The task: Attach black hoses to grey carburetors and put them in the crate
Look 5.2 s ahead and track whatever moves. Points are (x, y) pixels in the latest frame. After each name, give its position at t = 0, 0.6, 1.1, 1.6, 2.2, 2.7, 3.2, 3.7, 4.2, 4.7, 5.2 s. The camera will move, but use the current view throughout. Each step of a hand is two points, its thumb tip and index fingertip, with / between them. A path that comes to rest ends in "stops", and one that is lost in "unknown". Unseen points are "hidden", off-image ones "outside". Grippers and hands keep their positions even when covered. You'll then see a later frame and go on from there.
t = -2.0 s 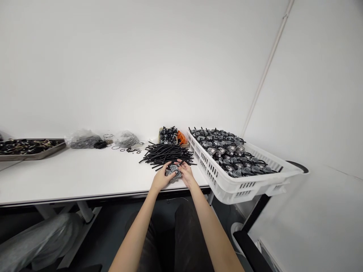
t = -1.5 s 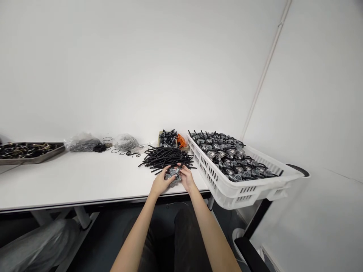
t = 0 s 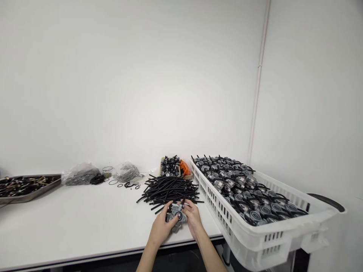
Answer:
grey carburetor: (176, 216) (177, 215) (177, 216) (176, 215) (176, 217) (174, 218) (171, 218) (167, 215) (169, 218) (167, 220) (163, 213)
left hand: (176, 215)/(173, 202) (177, 214)/(173, 202) (176, 213)/(174, 202) (176, 212)/(173, 201) (176, 211)/(175, 203) (175, 213)/(174, 206) (171, 211)/(171, 203) (165, 207)/(165, 201) (167, 212)/(168, 204) (164, 211)/(167, 202) (158, 205)/(160, 202)
right hand: (181, 206)/(182, 200) (182, 205)/(182, 199) (183, 205)/(182, 199) (183, 204)/(182, 199) (183, 206)/(181, 199) (186, 205)/(184, 199) (186, 204)/(183, 200) (184, 205)/(182, 201) (171, 199)/(170, 195) (173, 196)/(170, 191) (191, 189)/(188, 186)

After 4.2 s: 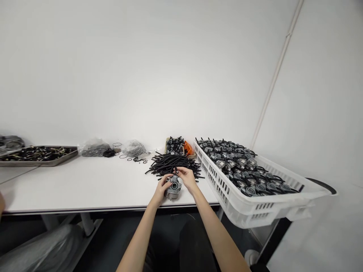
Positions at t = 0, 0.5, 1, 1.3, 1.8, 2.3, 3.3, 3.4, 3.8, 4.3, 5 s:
grey carburetor: (174, 187) (172, 189) (168, 183) (157, 178) (159, 180) (163, 181) (165, 181) (165, 181) (164, 182) (165, 182) (168, 186)
black rubber hose: hidden hidden hidden hidden (187, 164) (200, 180) (200, 178) (200, 178) (197, 181) (199, 183) (179, 181)
left hand: (172, 183)/(173, 176) (170, 181)/(172, 175) (164, 176)/(166, 174) (146, 174)/(156, 172) (152, 173)/(157, 173) (167, 177)/(161, 172) (169, 177)/(162, 172) (169, 178)/(163, 172) (169, 177)/(162, 174) (168, 178)/(163, 175) (163, 173)/(167, 176)
right hand: (175, 172)/(175, 169) (178, 170)/(175, 166) (193, 167)/(191, 164) (183, 168)/(180, 166) (187, 166)/(185, 162) (183, 182)/(182, 184) (177, 183)/(178, 190) (176, 184)/(177, 191) (174, 187)/(174, 192) (174, 187)/(174, 192) (173, 188)/(179, 185)

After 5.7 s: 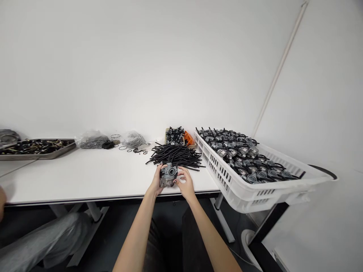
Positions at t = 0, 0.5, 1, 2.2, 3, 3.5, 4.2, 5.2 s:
black rubber hose: (176, 168) (175, 170) (166, 169) (173, 178) stops
right hand: (174, 179)/(177, 176) (172, 183)/(178, 169) (175, 189)/(174, 167) (176, 173)/(176, 175) (178, 177)/(177, 176) (178, 178)/(177, 175) (176, 177)/(178, 168) (174, 177)/(176, 167)

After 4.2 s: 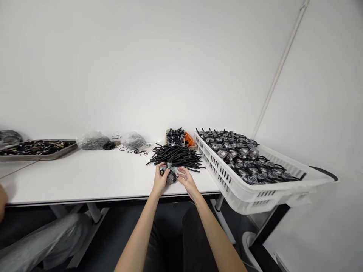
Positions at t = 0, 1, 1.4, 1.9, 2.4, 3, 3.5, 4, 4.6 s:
grey carburetor: (169, 175) (171, 175) (171, 176) (167, 179) (167, 180) (168, 180) (168, 173) (171, 174) (268, 145)
black rubber hose: (174, 175) (175, 176) (175, 176) (169, 185) (168, 186) (169, 187) (169, 175) (172, 175) (280, 160)
left hand: (169, 168)/(165, 163) (171, 169)/(169, 163) (170, 168)/(168, 163) (161, 165)/(173, 169) (162, 165)/(174, 171) (164, 166)/(174, 171) (161, 163)/(168, 163) (163, 163)/(167, 161) (169, 166)/(171, 164)
right hand: (176, 178)/(178, 169) (175, 178)/(177, 168) (176, 177)/(177, 168) (174, 164)/(173, 159) (170, 163)/(170, 162) (171, 164)/(171, 162) (174, 174)/(176, 164) (170, 180)/(176, 165) (257, 157)/(292, 136)

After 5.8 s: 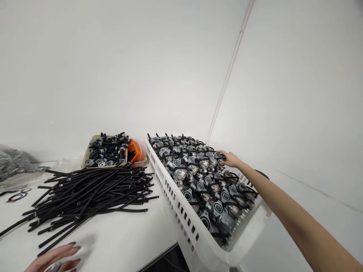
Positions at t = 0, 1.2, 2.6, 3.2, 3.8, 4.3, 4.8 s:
right hand: (221, 163)/(217, 151) outside (110, 239)/(123, 252) (106, 234)/(115, 251) (124, 157)/(122, 156) (124, 146)/(126, 143) (107, 215)/(114, 202)

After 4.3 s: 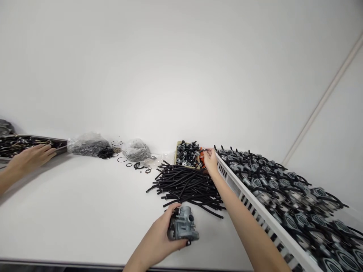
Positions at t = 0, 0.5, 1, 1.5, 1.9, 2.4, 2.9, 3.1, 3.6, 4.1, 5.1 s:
grey carburetor: (183, 224) (189, 235) (209, 238) (208, 235) (207, 234) (207, 234) (207, 235) (207, 234) (207, 235) (207, 236) hidden
small metal screw: hidden (206, 202) (215, 219) (214, 218) stops
left hand: (181, 242)/(181, 206) (190, 240)/(185, 210) (203, 234)/(196, 203) (202, 233)/(194, 202) stops
right hand: (205, 151)/(205, 149) (210, 202)/(209, 195) (220, 216)/(219, 210) (216, 217)/(217, 210) (216, 218)/(216, 210) stops

